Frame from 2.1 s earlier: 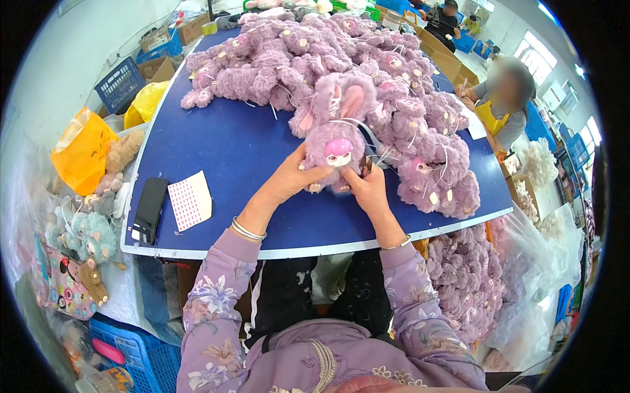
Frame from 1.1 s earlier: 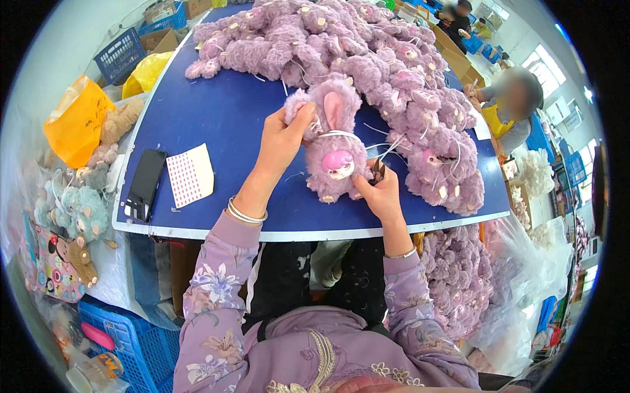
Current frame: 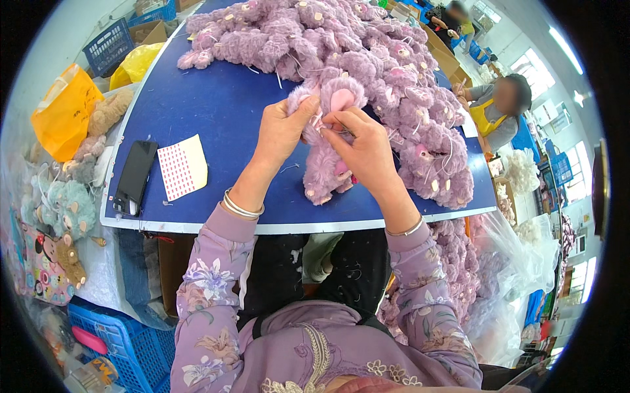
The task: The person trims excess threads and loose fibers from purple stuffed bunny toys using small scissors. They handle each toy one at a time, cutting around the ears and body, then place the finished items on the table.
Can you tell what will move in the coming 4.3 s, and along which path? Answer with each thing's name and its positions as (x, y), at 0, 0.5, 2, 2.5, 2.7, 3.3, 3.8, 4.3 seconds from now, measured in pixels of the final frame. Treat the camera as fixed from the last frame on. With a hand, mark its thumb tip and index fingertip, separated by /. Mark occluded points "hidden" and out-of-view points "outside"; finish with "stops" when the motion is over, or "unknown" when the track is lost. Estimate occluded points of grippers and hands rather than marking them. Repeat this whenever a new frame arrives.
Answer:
small thread scissors with pink cord: (340, 127) (355, 129) (348, 138) stops
right hand: (328, 133)/(330, 123) (331, 135)/(334, 131) (343, 143)/(352, 141) (343, 142)/(354, 146) (343, 142)/(356, 147) (344, 142)/(354, 141) (343, 144)/(353, 145) (341, 143)/(350, 145)

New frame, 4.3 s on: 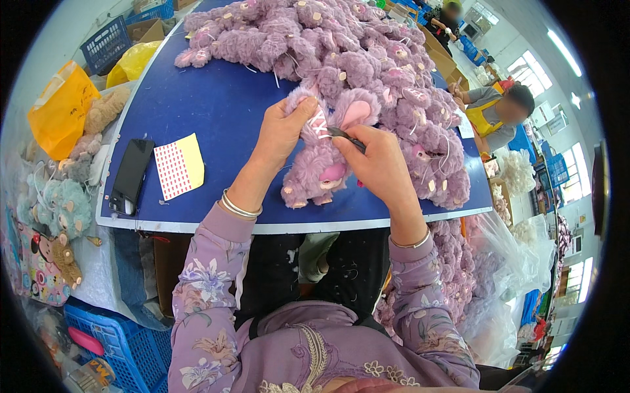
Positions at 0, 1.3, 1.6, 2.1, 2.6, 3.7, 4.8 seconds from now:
purple plush bunny: (320, 157) (329, 158) (331, 161) (328, 167) (335, 161) (331, 166) (313, 156)
small thread scissors with pink cord: (346, 139) (353, 112) (364, 107) (354, 122) (361, 119) (379, 127) (407, 132)
left hand: (312, 101)/(318, 103) (316, 105)/(323, 110) (321, 108)/(326, 113) (324, 112)/(326, 118) (336, 125)/(333, 124) (329, 122)/(337, 124) (301, 102)/(310, 115)
right hand: (339, 143)/(348, 145) (334, 116)/(338, 118) (347, 112)/(345, 118) (339, 136)/(351, 139) (344, 119)/(348, 123) (354, 122)/(367, 139) (387, 129)/(383, 142)

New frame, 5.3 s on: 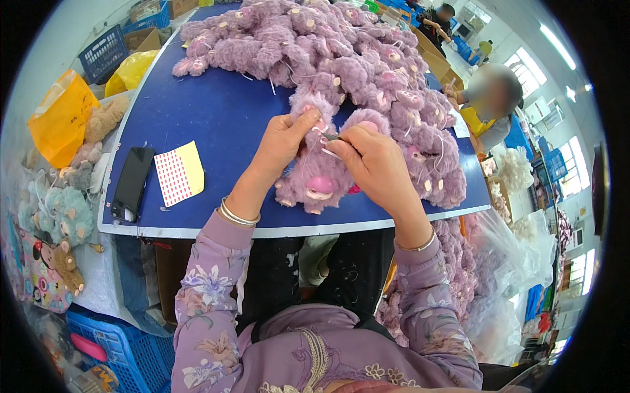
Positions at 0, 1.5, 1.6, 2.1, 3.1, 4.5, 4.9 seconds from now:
purple plush bunny: (317, 167) (323, 168) (322, 169) (323, 166) (325, 162) (324, 155) (325, 154)
small thread scissors with pink cord: (334, 138) (352, 124) (361, 123) (356, 141) (402, 159) (353, 174) (354, 174)
left hand: (313, 112)/(320, 130) (316, 115)/(322, 135) (317, 115)/(323, 135) (312, 114)/(321, 128) (309, 111)/(320, 122) (318, 124)/(321, 127) (319, 127)/(323, 126)
right hand: (334, 148)/(345, 145) (339, 143)/(350, 138) (343, 141)/(353, 136) (340, 140)/(347, 141) (376, 167)/(378, 160) (325, 186)/(335, 157) (329, 184)/(336, 162)

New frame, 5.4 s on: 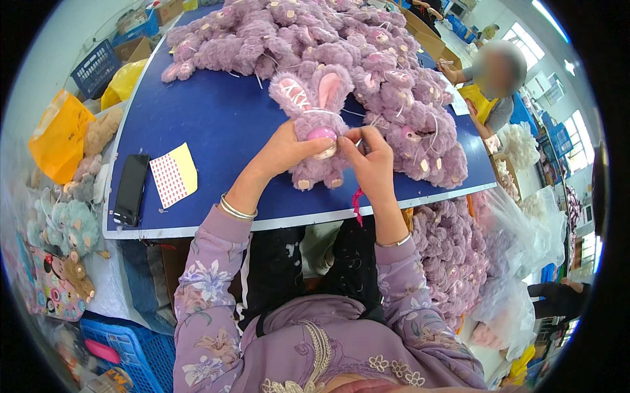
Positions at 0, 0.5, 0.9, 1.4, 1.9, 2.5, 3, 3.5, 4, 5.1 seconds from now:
purple plush bunny: (318, 130) (316, 127) (321, 133) (540, 146) hidden hidden hidden hidden hidden hidden
purple plush bunny: (433, 126) (433, 126) (433, 126) (433, 126) (429, 126) (364, 94) (308, 106) (310, 104) (306, 105) (300, 105)
small thread scissors with pink cord: (361, 146) (381, 155) (437, 167) (504, 186) (472, 134) (415, 72) (362, 95) (346, 111) (375, 96) (320, 110)
left hand: (330, 142)/(331, 127) (319, 127)/(320, 116) (325, 141)/(324, 118) (302, 118)/(322, 109) (332, 131)/(340, 128) (343, 146)/(325, 100) (313, 119)/(303, 100) (318, 122)/(299, 100) (316, 121)/(295, 99) (312, 117)/(292, 99)
right hand: (343, 141)/(348, 139) (354, 160)/(358, 158) (321, 179)/(322, 160) (516, 188)/(503, 147) (416, 130)/(428, 115) (393, 70)/(386, 75) (346, 93)/(338, 95) (328, 106)/(332, 101) (353, 94)/(348, 97) (320, 113)/(325, 123)

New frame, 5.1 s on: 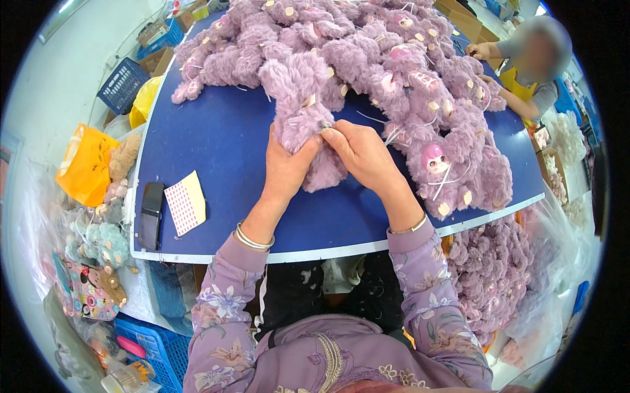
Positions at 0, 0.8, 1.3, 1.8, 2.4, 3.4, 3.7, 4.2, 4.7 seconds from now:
purple plush bunny: (305, 123) (308, 122) (311, 125) (306, 122) (315, 107) (341, 152) (341, 155) (337, 151) (312, 123)
small thread scissors with pink cord: (328, 128) (330, 127) (352, 135) (377, 144) (346, 123) (389, 114) (396, 114) (395, 98) (347, 127)
left hand: (320, 136)/(299, 115) (325, 141)/(302, 116) (321, 138)/(306, 114) (315, 136)/(299, 112) (294, 136)/(295, 111) (344, 186)/(339, 148) (333, 186)/(338, 147) (329, 173)/(334, 145) (305, 137)/(314, 125)
right hand: (326, 133)/(337, 142) (329, 131)/(339, 143) (363, 102)/(355, 117) (357, 146)/(356, 158) (330, 126)/(316, 126) (357, 115)/(356, 110) (366, 109)/(368, 121) (375, 97)/(364, 112) (321, 156)/(322, 129)

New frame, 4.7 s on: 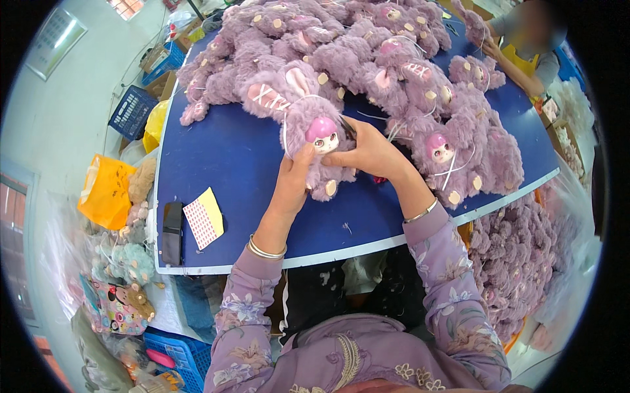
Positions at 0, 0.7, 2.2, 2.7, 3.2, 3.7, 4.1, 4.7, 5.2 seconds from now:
purple plush bunny: (313, 130) (340, 180) hidden hidden hidden hidden hidden hidden hidden
purple plush bunny: (502, 160) (502, 160) (381, 228) (352, 222) (378, 237) (380, 232) (366, 217) (366, 213) (376, 200)
small thread scissors with pink cord: (348, 129) (408, 185) (484, 209) (430, 232) (405, 191) (417, 172) (449, 185) (435, 219) (418, 225)
left hand: (307, 145)/(316, 131) (259, 138)/(303, 128) (410, 247)/(412, 208) (363, 252)/(355, 210) (381, 270)/(384, 234) (384, 255)/(388, 224) (371, 225)/(373, 200) (365, 220)/(368, 195) (355, 194)/(382, 187)
right hand: (325, 160)/(325, 134) (396, 203)/(391, 180) (463, 211)/(461, 222) (413, 236)/(413, 249) (376, 210)/(383, 207) (400, 174)/(408, 187) (428, 186)/(415, 190) (410, 230)/(406, 222) (398, 240)/(396, 230)

